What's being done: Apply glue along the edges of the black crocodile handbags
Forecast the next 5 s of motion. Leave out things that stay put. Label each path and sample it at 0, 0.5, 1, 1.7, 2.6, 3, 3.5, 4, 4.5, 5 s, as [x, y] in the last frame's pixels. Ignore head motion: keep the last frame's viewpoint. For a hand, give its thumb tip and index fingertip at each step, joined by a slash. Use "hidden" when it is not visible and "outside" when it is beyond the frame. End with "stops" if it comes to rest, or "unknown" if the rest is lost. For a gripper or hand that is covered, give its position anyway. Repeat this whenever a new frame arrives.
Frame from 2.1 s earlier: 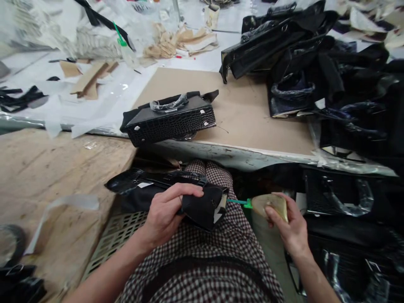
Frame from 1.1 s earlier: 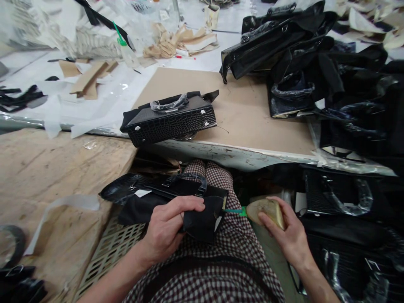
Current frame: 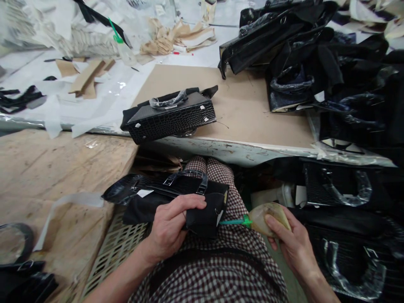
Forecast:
glue bottle with green nozzle: [268, 220] [266, 216] [266, 213] [266, 219] [316, 228] [346, 250] [316, 245] [313, 213] [283, 170] [326, 205]
black crocodile handbag: [170, 200] [171, 198] [171, 197] [171, 197] [167, 198] [181, 210] [193, 223] [210, 229] [192, 219] [193, 213]
left hand: [191, 214]/[204, 214] [190, 211]/[203, 211] [190, 210]/[203, 208] [188, 210]/[203, 209] [195, 179]/[187, 182] [158, 165]/[166, 165] [163, 216]/[163, 211] [228, 239]/[236, 199] [246, 242]/[274, 255] [203, 170]/[215, 170]
right hand: [267, 217]/[266, 209] [265, 214]/[267, 206] [265, 211]/[269, 204] [265, 217]/[264, 210] [325, 228]/[292, 214] [387, 266]/[306, 217] [353, 256]/[291, 220] [336, 216]/[283, 194] [310, 167]/[266, 177] [346, 204]/[318, 187]

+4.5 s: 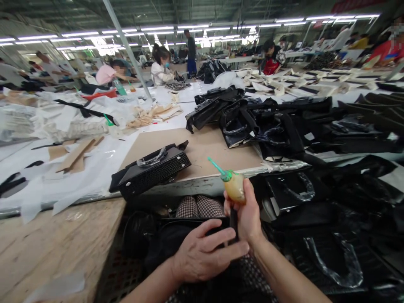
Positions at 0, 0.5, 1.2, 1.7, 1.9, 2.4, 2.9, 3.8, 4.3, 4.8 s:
glue bottle with green nozzle: [234, 186] [267, 201] [261, 216] [254, 210] [255, 211] [257, 228] [261, 241] [260, 220] [262, 229] [262, 235]
black crocodile handbag: [183, 244] [184, 245] [191, 243] stops
left hand: [227, 250]/[244, 249] [187, 205]/[196, 202] [201, 203]/[206, 203] [202, 204]/[207, 203] [203, 205]/[208, 205] [205, 205]/[209, 205] stops
right hand: [245, 179]/[228, 194] [271, 196]/[262, 191] [258, 216]/[261, 203] [250, 211]/[254, 197] [252, 212]/[256, 197] [253, 228]/[253, 213] [258, 242]/[255, 222] [256, 224]/[261, 207] [258, 229]/[259, 214] [259, 236]/[259, 219]

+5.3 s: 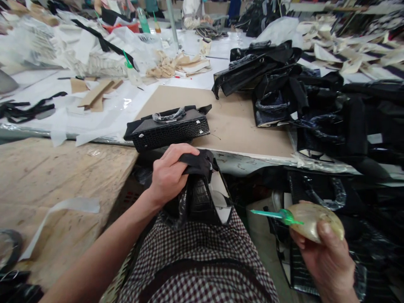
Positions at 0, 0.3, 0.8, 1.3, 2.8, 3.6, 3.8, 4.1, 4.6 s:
glue bottle with green nozzle: [312, 222] [301, 221] [253, 225] [240, 224] [242, 233] [245, 238] [245, 234] [244, 233] [245, 237]
black crocodile handbag: [194, 189] [162, 199] [143, 227] [141, 233] [138, 237] [139, 237] [140, 238] [140, 238] [132, 267]
left hand: [190, 162]/[199, 160] [183, 207]/[197, 202] [158, 237]/[163, 238] [159, 243]/[165, 242] [159, 250]/[165, 250] [159, 247]/[162, 248] [158, 248]/[162, 248] [158, 248]/[162, 246] [153, 292]/[159, 298]
right hand: [319, 220]/[305, 205] [306, 219]/[296, 207] [252, 227]/[255, 213] [237, 226]/[244, 209] [239, 236]/[244, 218] [242, 240]/[248, 222] stops

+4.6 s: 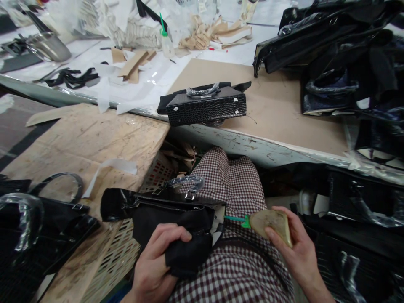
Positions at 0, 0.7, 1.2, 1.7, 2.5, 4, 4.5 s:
glue bottle with green nozzle: [269, 225] [264, 224] [264, 225] [267, 227] [264, 236] [266, 230] [268, 234]
left hand: [184, 248]/[190, 254] [185, 245]/[191, 250] [183, 254]/[189, 260] [186, 253]/[190, 259] [184, 250]/[189, 253] [180, 241]/[188, 240] [182, 232]/[188, 231]
right hand: [265, 226]/[273, 211] [260, 228]/[270, 211] [260, 226]/[268, 211] [264, 227]/[271, 213] [261, 231]/[261, 220] [263, 228]/[269, 216] [264, 237]/[273, 219]

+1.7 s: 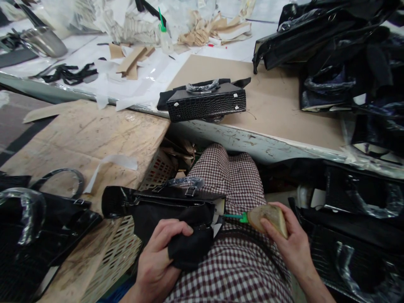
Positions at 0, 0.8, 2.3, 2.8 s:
glue bottle with green nozzle: [266, 220] [263, 227] [265, 222] [266, 225]
black crocodile handbag: [167, 219] [168, 219] [169, 212] [171, 208]
left hand: [188, 243]/[192, 248] [186, 240]/[191, 243] [182, 232]/[190, 231] [184, 224]/[190, 222]
right hand: [263, 219]/[270, 206] [261, 222]/[260, 213] [262, 220]/[268, 209] [263, 229]/[272, 212]

